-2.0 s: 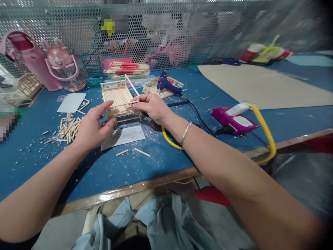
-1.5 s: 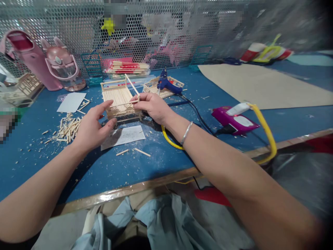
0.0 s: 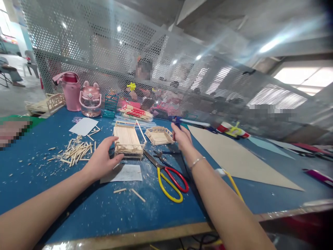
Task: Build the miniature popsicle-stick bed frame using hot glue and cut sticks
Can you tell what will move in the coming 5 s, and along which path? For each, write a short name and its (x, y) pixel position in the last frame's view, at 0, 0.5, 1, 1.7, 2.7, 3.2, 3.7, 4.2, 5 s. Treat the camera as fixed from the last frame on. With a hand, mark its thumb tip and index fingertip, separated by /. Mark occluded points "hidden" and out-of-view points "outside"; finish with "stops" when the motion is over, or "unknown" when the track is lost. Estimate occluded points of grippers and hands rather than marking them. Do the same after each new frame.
miniature wooden stick bed frame: (128, 140) (132, 142) (132, 142) (132, 142) (132, 142) (132, 142) (130, 140) (130, 141) (134, 144)
blue hot glue gun: (180, 128) (180, 143) (176, 152) (166, 153) (164, 154) (191, 138) (161, 133) (166, 137) (166, 137)
thin wooden stick: hidden (137, 144) (134, 145) (136, 146) (136, 146) (134, 146) (130, 144) (131, 144) (131, 142)
short cut wooden stick: (138, 195) (138, 195) (138, 195) (138, 195) (138, 195) (138, 195) (138, 195) (135, 192) (151, 157)
left hand: (121, 153)/(120, 140) (139, 130)/(142, 135) (138, 147)/(137, 141) (132, 145)/(128, 148) (132, 145)/(129, 147) (130, 143)/(126, 143) (122, 147)/(121, 148) stops
right hand: (172, 123)/(169, 128) (178, 151)/(171, 157) (171, 160)/(167, 159) (166, 161)/(162, 156) (165, 161)/(161, 157) (187, 142)/(179, 145) (159, 136)/(164, 130) (138, 192)/(139, 196) (152, 158)/(146, 156)

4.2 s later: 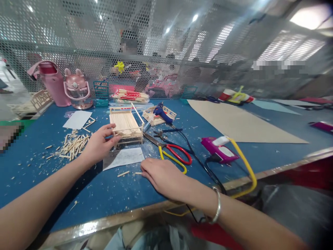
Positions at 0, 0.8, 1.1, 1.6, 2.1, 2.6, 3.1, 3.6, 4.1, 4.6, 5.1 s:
short cut wooden stick: (139, 173) (147, 137) (144, 133) (140, 134) (139, 133) (141, 132) (140, 133) (143, 131) (148, 133) (141, 138) (142, 137)
left hand: (120, 136)/(119, 139) (118, 135)/(117, 137) (119, 135)/(119, 135) (119, 136)/(119, 135) (119, 136)/(119, 137) (118, 136)/(118, 136) (118, 136)/(119, 135) (118, 136)/(119, 135) (118, 134)/(116, 136) (116, 138)/(115, 136) (126, 138)/(120, 116)
right hand: (142, 173)/(144, 176) (150, 138)/(142, 137) (149, 136)/(140, 133) (146, 137)/(137, 134) (145, 137)/(136, 134) (147, 135)/(138, 133) (146, 136)/(137, 133) (148, 133)/(140, 130) (152, 131)/(149, 129) (143, 132)/(142, 135) (143, 133)/(142, 136)

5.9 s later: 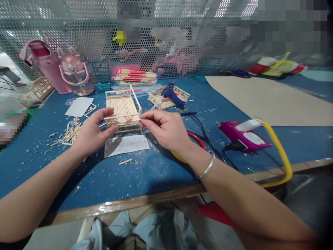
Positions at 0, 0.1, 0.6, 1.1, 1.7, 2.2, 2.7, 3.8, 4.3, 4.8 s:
miniature wooden stick bed frame: (123, 110) (123, 110) (122, 111) (122, 107) (117, 105) (124, 108) (127, 106) (125, 106) (108, 102) (108, 104)
short cut wooden stick: (141, 126) (141, 126) (150, 136) hidden hidden (150, 136) stops
left hand: (117, 125)/(115, 111) (117, 125)/(113, 116) (115, 124)/(115, 123) (123, 125)/(119, 124) (108, 130)/(110, 131) (100, 130)/(100, 132) (83, 120)/(91, 120) unknown
right hand: (143, 120)/(138, 120) (144, 120)/(139, 120) (151, 126)/(147, 125) (134, 132)/(138, 139) (120, 126)/(119, 123) (106, 116)/(111, 106) (93, 110)/(98, 107) (140, 123)/(139, 125) (146, 109)/(147, 93) (146, 113)/(142, 114)

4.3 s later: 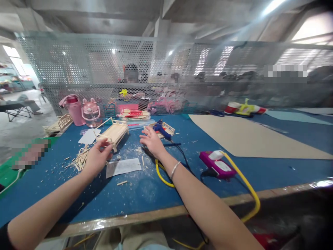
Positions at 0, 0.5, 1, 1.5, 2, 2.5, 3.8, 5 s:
miniature wooden stick bed frame: (113, 133) (113, 135) (122, 138) stops
blue-handled cutting pliers: (172, 145) (172, 145) (172, 145) (172, 145) (162, 149) (161, 150) (143, 128) (142, 144)
left hand: (113, 146)/(110, 141) (95, 130)/(95, 130) (114, 148)/(114, 146) (114, 148)/(114, 146) (113, 147)/(113, 145) (134, 164)/(137, 159) (133, 138)/(135, 146) (120, 160)/(123, 162)
right hand: (140, 140)/(141, 128) (140, 143)/(138, 143) (146, 148)/(149, 149) (173, 152)/(175, 153) (167, 157)/(168, 158) (167, 157)/(168, 158) (138, 141)/(142, 136) (147, 151)/(143, 150)

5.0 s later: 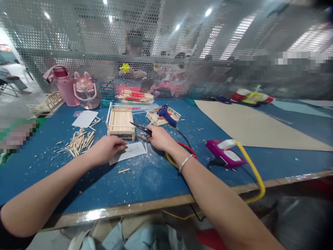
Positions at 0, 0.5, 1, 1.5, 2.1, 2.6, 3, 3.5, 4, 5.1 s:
blue-handled cutting pliers: (144, 129) (142, 132) (142, 141) (134, 135) (129, 141) (131, 137) (133, 138) (130, 136) (129, 136) (150, 116)
small wooden stick piece: hidden (105, 147) (109, 144) (115, 144) (111, 141) (111, 137) (116, 137) (116, 136) (116, 136) (126, 142)
left hand: (121, 147)/(124, 149) (101, 143)/(103, 146) (105, 141)/(109, 146) (113, 141)/(115, 146) (111, 137)/(113, 140) (112, 137)/(113, 139) (123, 139)/(120, 140) (121, 137)/(119, 139) (120, 139)/(117, 139) (125, 146)/(126, 151)
right hand: (150, 137)/(147, 136) (151, 138)/(146, 136) (144, 148)/(141, 149) (140, 142)/(133, 140) (140, 147)/(136, 148) (146, 144)/(137, 141) (145, 146)/(135, 137) (145, 146)/(131, 131) (146, 148)/(131, 129) (145, 150)/(130, 113)

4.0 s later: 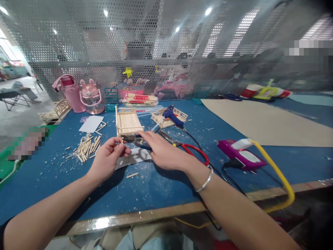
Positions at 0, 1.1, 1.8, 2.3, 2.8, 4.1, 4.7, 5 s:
blue-handled cutting pliers: (135, 140) (156, 119) (149, 130) (136, 143) (133, 142) (140, 154) (142, 147) (141, 141)
small wooden stick piece: (122, 140) (133, 146) (127, 144) (123, 144) (122, 144) hidden hidden (118, 140)
left hand: (127, 143)/(124, 143) (133, 150)/(134, 155) (127, 148)/(129, 150) (127, 144)/(125, 146) (125, 144)/(127, 149) (113, 139)/(112, 149) (117, 141)/(115, 150) (121, 144)/(120, 153)
right hand: (154, 152)/(137, 132) (154, 154)/(136, 116) (159, 147)/(142, 123) (153, 157)/(136, 133) (149, 155)/(133, 135) (160, 158)/(142, 142) (164, 156)/(144, 135) (164, 152)/(147, 131)

